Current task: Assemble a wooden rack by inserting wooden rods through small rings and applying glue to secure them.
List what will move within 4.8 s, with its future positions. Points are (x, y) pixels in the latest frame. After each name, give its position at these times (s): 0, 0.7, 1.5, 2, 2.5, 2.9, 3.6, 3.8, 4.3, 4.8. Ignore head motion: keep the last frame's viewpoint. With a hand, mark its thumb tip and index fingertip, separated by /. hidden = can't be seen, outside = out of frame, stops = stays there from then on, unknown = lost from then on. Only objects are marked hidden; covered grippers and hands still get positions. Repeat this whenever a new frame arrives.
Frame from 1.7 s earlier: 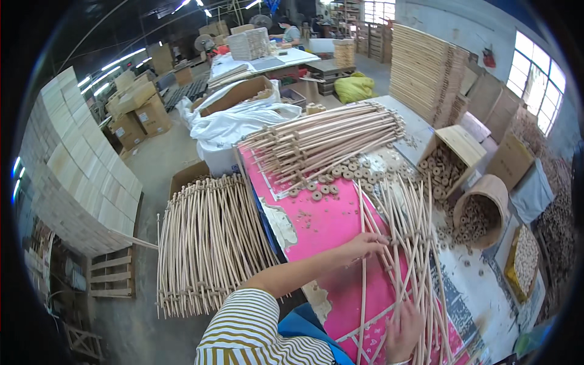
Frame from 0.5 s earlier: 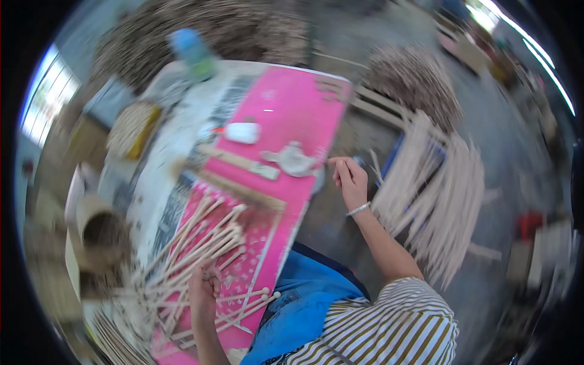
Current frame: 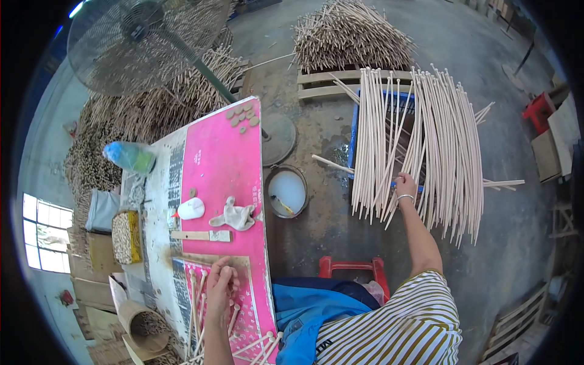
wooden rod with ball tip: hidden (396, 135) (269, 211) (230, 242) (211, 302) (219, 348) (230, 350) (230, 350) hidden hidden
bundle of ball-tipped wooden rods: (199, 315) (199, 315) (199, 315) (199, 315) (199, 315) (199, 315) (220, 320) (221, 323) (208, 329) (204, 330)
left hand: (229, 269)/(230, 261) (230, 268)/(237, 262) (198, 296)/(200, 284) (198, 314)/(198, 303) (200, 345)/(197, 338) (214, 364)/(211, 356) (211, 351)/(195, 333) (212, 351)/(197, 334) (200, 353)/(188, 340) (197, 353)/(186, 339)
right hand: (397, 178)/(398, 174) (390, 167)/(394, 167) (250, 221)/(246, 225) (211, 268)/(212, 270) (207, 277)/(209, 284) (217, 331)/(218, 335) (277, 360)/(247, 362) (273, 352)/(251, 354) (263, 343)/(252, 345) (232, 343)/(218, 343)

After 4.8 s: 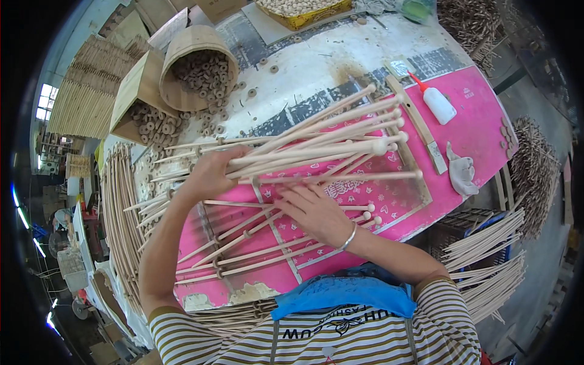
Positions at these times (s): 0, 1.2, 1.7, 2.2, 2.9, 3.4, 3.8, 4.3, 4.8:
bundle of ball-tipped wooden rods: (265, 160) (245, 104) (237, 112) (234, 98) stops
bunch of wooden rods with rings: (274, 228) (280, 167) (272, 168) (252, 197) (254, 189) (254, 193) (287, 184) (281, 186) (286, 184)
left hand: (237, 178)/(248, 150) (242, 111)/(242, 81) (242, 132)/(242, 96) (235, 136)/(220, 103) (239, 190)/(235, 155) (230, 187)/(239, 162) (241, 216)/(245, 185) (248, 194)/(245, 170) (247, 204)/(254, 164)
right hand: (295, 219)/(281, 201) (275, 167)/(272, 152) (278, 169)/(272, 142) (275, 175)/(268, 158) (312, 235)/(290, 203) (305, 201)/(290, 188) (319, 194)/(307, 187) (345, 191)/(335, 172) (350, 220)/(341, 197)

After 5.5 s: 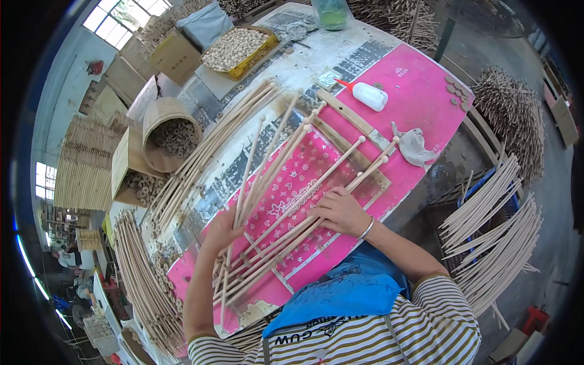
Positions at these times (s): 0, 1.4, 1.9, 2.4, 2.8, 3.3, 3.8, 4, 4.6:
bunch of wooden rods with rings: (274, 210) (275, 210) (281, 205) (278, 201) (277, 198) (283, 195) (275, 201) stops
ball-tipped wooden rod with ring: hidden (230, 200) (235, 184) (235, 175) (250, 174) (251, 169) (245, 171) (245, 156) (245, 156)
left hand: (244, 230)/(242, 203) (232, 214)/(233, 203) (230, 196)/(231, 186) (237, 186)/(238, 165) (259, 168)/(265, 154) (265, 176)/(255, 153) (264, 202)/(263, 184) (256, 208)/(260, 194) (266, 214)/(264, 201)
right hand: (321, 226)/(310, 213) (306, 161)/(297, 160) (306, 156)/(300, 158) (309, 143)/(302, 142) (354, 138)/(348, 130) (339, 121)/(331, 113) (328, 118)/(315, 111) (347, 119)/(341, 109) (355, 148)/(348, 140)

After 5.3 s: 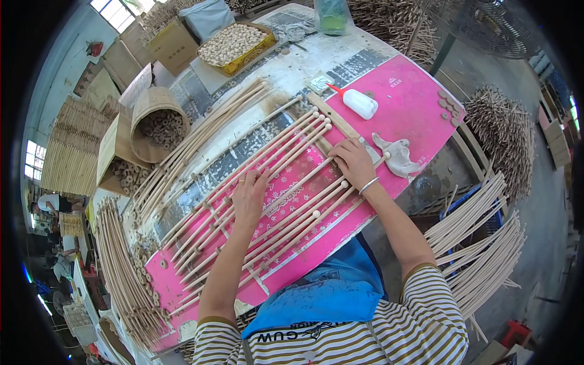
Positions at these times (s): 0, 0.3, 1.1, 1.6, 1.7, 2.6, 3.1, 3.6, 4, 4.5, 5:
bunch of wooden rods with rings: (254, 192) (254, 190) (257, 181) (260, 184) (257, 182) (264, 184) (271, 182) (289, 181) stops
ball-tipped wooden rod with ring: (294, 241) (294, 241) (298, 241) (292, 241) (296, 240) (311, 237) (311, 236) (325, 220) (325, 220) (320, 226) (315, 231)
left hand: (267, 186)/(268, 171) (273, 202)/(269, 180) (262, 245)/(268, 230) (252, 220)/(255, 203) (259, 226)/(259, 206) (275, 214)/(280, 198) (291, 205)/(302, 187) (320, 206)/(320, 188) (369, 229)/(374, 206) (360, 220)/(362, 203) (290, 254)/(298, 235)
right hand: (337, 159)/(335, 155) (330, 152)/(328, 149) (365, 188)/(362, 180) (358, 191)/(355, 185) (360, 192)/(359, 186) (363, 204)/(360, 198) (363, 205)/(359, 197) (390, 201)/(387, 201) (375, 211)/(374, 218) (361, 208)/(363, 213) (366, 200)/(365, 203)

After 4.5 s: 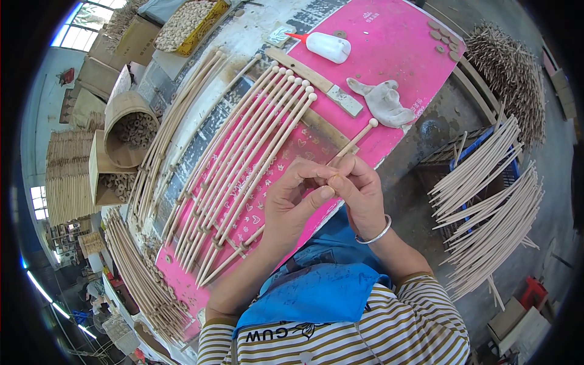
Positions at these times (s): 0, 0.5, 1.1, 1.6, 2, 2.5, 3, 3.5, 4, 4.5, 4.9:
bunch of wooden rods with rings: (234, 164) (234, 164) (228, 162) (220, 170) (221, 172) (221, 168) (230, 162) (226, 171) (231, 175) stops
ball-tipped wooden rod with ring: (194, 132) (194, 132) (194, 132) (194, 132) (194, 132) (194, 132) (198, 126) (203, 153) (186, 144) stops
ball-tipped wooden rod with ring: (297, 200) (295, 206) (263, 198) (256, 200) stops
left hand: (332, 195)/(331, 173) (277, 231)/(281, 210) (252, 223)/(255, 203) (254, 221)/(253, 202) (249, 222)/(247, 206) (231, 155)/(217, 134) (208, 127)/(211, 111) (218, 136)/(226, 120) (177, 124)/(174, 108) (180, 123)/(177, 113) (164, 128)/(163, 113)
right hand: (332, 179)/(337, 184) (350, 160)/(350, 164) (338, 161)/(340, 162) (313, 115)/(308, 107) (323, 100)/(322, 98) (288, 90)/(276, 70) (270, 112)/(261, 87) (278, 104)/(269, 81) (331, 158)/(325, 147) (329, 160)/(322, 151) (327, 161)/(321, 154)

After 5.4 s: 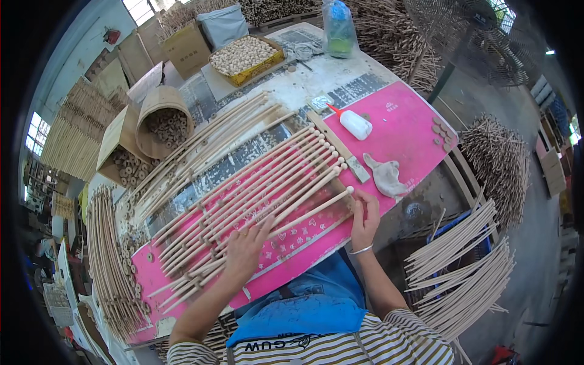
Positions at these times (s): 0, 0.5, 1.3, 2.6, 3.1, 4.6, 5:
ball-tipped wooden rod with ring: (217, 162) (217, 162) (217, 162) (217, 162) (217, 162) (231, 164) (228, 166)
ball-tipped wooden rod with ring: (260, 240) (273, 243) (266, 252) (267, 252) (267, 257) (283, 246) (283, 246)
ball-tipped wooden rod with ring: (254, 237) (264, 238) (263, 244) (262, 248) (279, 248) stops
left hand: (256, 242)/(270, 215) (273, 240)/(283, 218) (252, 268)/(256, 253) (257, 266)/(260, 250) (257, 270)/(246, 250) (220, 170)/(232, 159) (223, 172)/(235, 161)
right hand: (358, 202)/(359, 192) (352, 206)/(352, 193) (348, 199)/(347, 190) (341, 178)/(339, 172) (351, 172)/(351, 166) (343, 210)/(342, 205) (343, 210)/(342, 204)

